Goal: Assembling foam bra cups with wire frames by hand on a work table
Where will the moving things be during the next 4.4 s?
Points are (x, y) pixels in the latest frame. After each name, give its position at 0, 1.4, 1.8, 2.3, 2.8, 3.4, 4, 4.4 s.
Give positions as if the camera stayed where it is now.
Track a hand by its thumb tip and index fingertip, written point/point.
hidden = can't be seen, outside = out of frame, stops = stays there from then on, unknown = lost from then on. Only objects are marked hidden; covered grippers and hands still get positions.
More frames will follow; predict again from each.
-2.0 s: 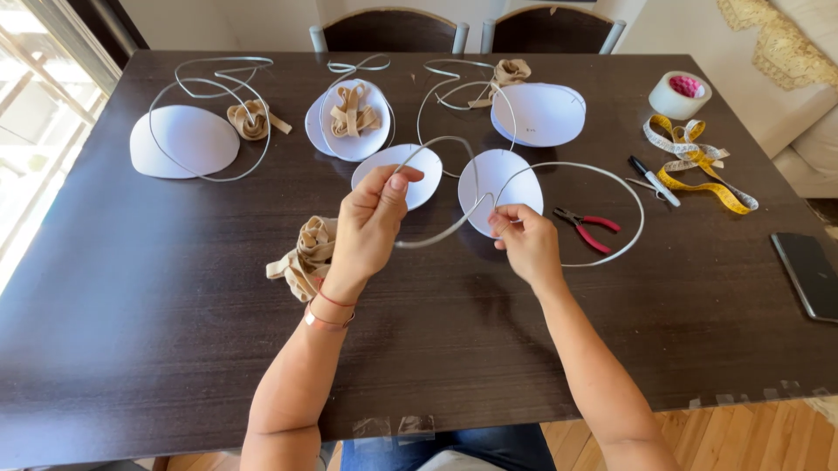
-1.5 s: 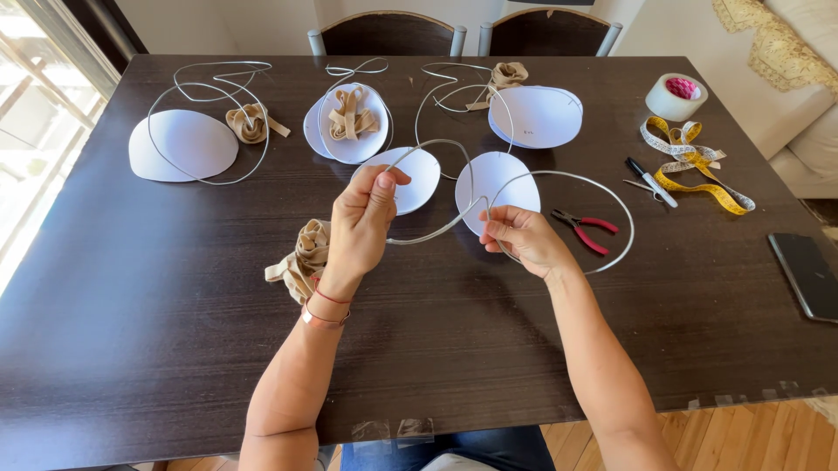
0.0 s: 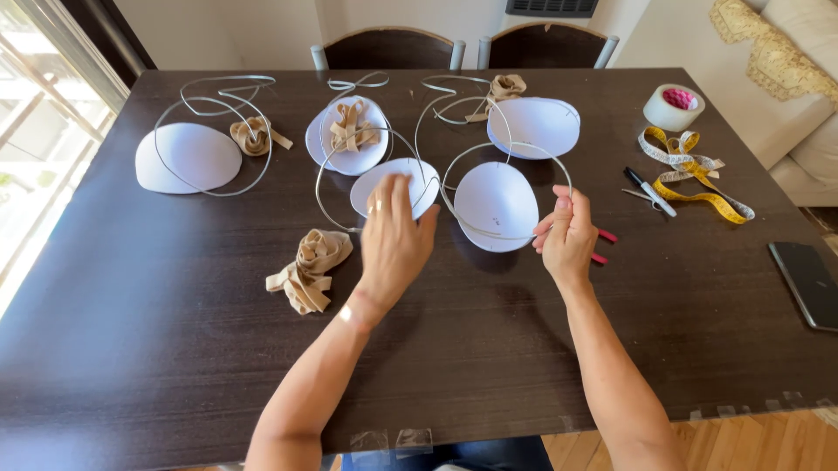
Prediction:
double-loop silver wire frame: (439, 190) (438, 220) (437, 219) (440, 218) (437, 215) stops
white foam bra cup: (496, 207) (512, 224) (509, 217) (511, 213) (508, 211) stops
left hand: (435, 203)/(408, 174) (448, 225)/(447, 222) (449, 229)/(447, 226) (453, 226)/(452, 222) (450, 219)/(445, 222) stops
right hand: (567, 200)/(554, 190) (531, 190)/(530, 183) (523, 177)/(522, 168) (525, 169)/(523, 163) (522, 157)/(520, 152) (559, 185)/(523, 185) (569, 185)/(523, 182) (588, 194)/(529, 184)

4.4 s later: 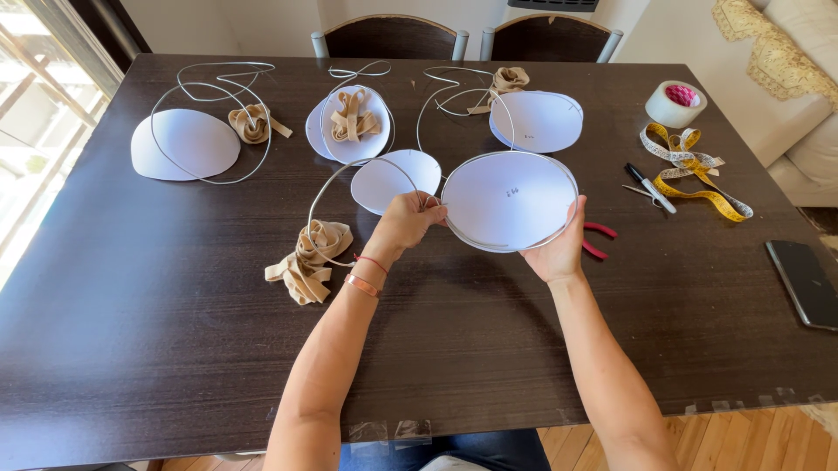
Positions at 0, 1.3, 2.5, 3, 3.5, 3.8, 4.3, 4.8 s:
white foam bra cup: (509, 201) (513, 203) (524, 201) (522, 197) (518, 202) (522, 200) stops
right hand: (593, 190)/(533, 178) (597, 200)/(548, 169) (609, 203)/(553, 171) (602, 202)/(546, 172) (600, 198)/(543, 171) (604, 201)/(549, 172) (619, 214)/(556, 168) (560, 221)/(549, 180)

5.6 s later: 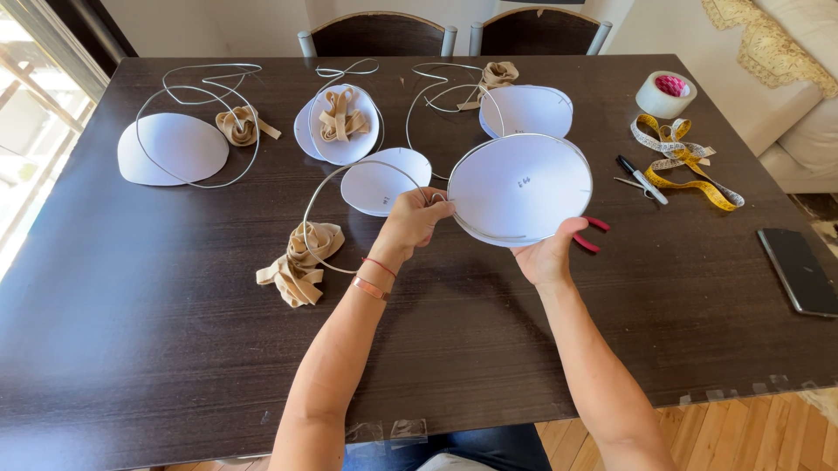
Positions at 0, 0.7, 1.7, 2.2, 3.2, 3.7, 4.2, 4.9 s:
right hand: (588, 219)/(535, 173) (613, 218)/(546, 165) (610, 213)/(546, 164) (615, 217)/(546, 159) (605, 218)/(547, 165) (606, 215)/(546, 165) (601, 202)/(549, 163) (590, 206)/(545, 165)

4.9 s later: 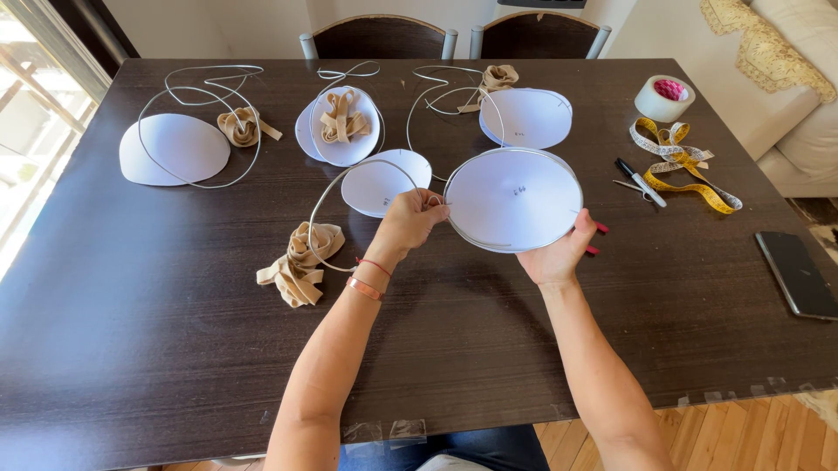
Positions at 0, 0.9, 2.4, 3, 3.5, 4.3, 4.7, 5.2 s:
double-loop silver wire frame: (437, 201) (434, 206) (441, 197) (455, 198) (467, 233) (458, 248) stops
white foam bra cup: (513, 200) (505, 200) (522, 186) (505, 134) (482, 159) (467, 177) stops
left hand: (447, 212)/(447, 210) (445, 212)/(444, 207) (450, 201)/(449, 199) (473, 193)/(435, 197) (418, 154)/(412, 142) (411, 174)/(464, 178) (417, 184)/(465, 188) (414, 178)/(462, 182)
right hand: (589, 208)/(544, 167) (543, 200)/(527, 188) (605, 209)/(556, 164) (515, 179)/(519, 170) (504, 191)/(501, 189) (494, 204)/(495, 200) (495, 208)/(501, 197) (495, 203)/(504, 192)

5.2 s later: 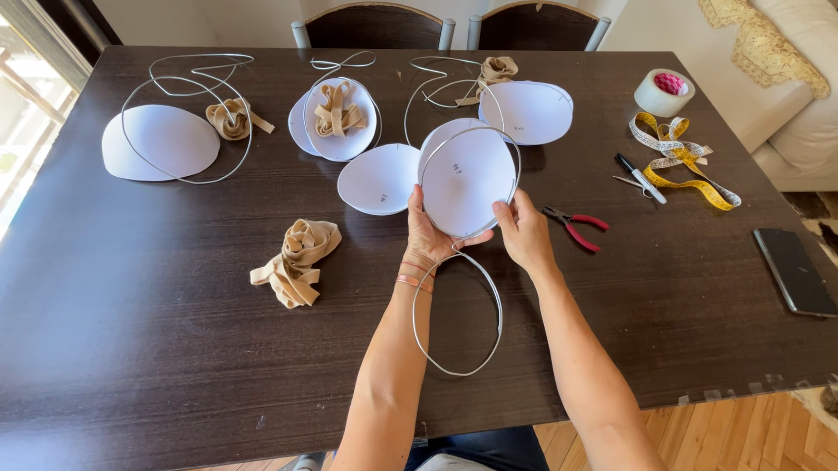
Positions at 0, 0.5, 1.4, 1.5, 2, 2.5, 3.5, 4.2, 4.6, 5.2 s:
white foam bra cup: (466, 177) (468, 181) (469, 181) (469, 181) (472, 185) (474, 191) (475, 194) (475, 195) (470, 191) (468, 185)
left hand: (414, 177)/(463, 181) (417, 178)/(464, 182) (418, 182)/(465, 185) (417, 183)/(463, 184) (431, 183)/(467, 186) (433, 182)/(465, 189) (439, 185)/(437, 172) (440, 183)/(437, 173) (433, 181)/(429, 172) (433, 179)/(429, 170)
right hand: (497, 203)/(505, 191) (499, 211)/(521, 172) (508, 208)/(526, 168) (510, 208)/(527, 168) (509, 208)/(525, 172) (505, 205)/(509, 190) (502, 206)/(509, 193) (507, 204)/(514, 201) (470, 256)/(491, 235) (473, 255)/(490, 229)

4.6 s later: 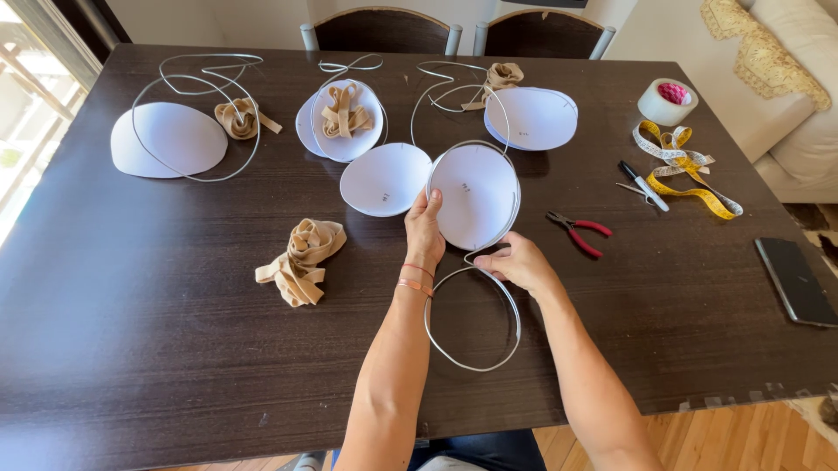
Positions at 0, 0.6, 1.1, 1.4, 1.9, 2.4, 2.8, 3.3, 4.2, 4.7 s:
white foam bra cup: (473, 196) (472, 190) (474, 190) (474, 192) (476, 189) (472, 191) (471, 190) (473, 188) (470, 188) (462, 181)
left hand: (436, 186)/(433, 176) (436, 184)/(432, 174) (439, 185)/(435, 175) (438, 185)/(434, 175) (441, 188)/(441, 178) (432, 183)/(439, 179) (429, 182)/(439, 179) (417, 178)/(450, 181) (418, 178)/(445, 181) (414, 182)/(435, 179)
right hand: (472, 261)/(493, 241) (475, 261)/(493, 234) (483, 236)/(486, 238) (479, 235)/(482, 245) (482, 236)/(483, 244) (478, 238)/(480, 246) (479, 236)/(479, 246) (476, 231)/(474, 249) (486, 226)/(478, 247) (482, 224)/(479, 234)

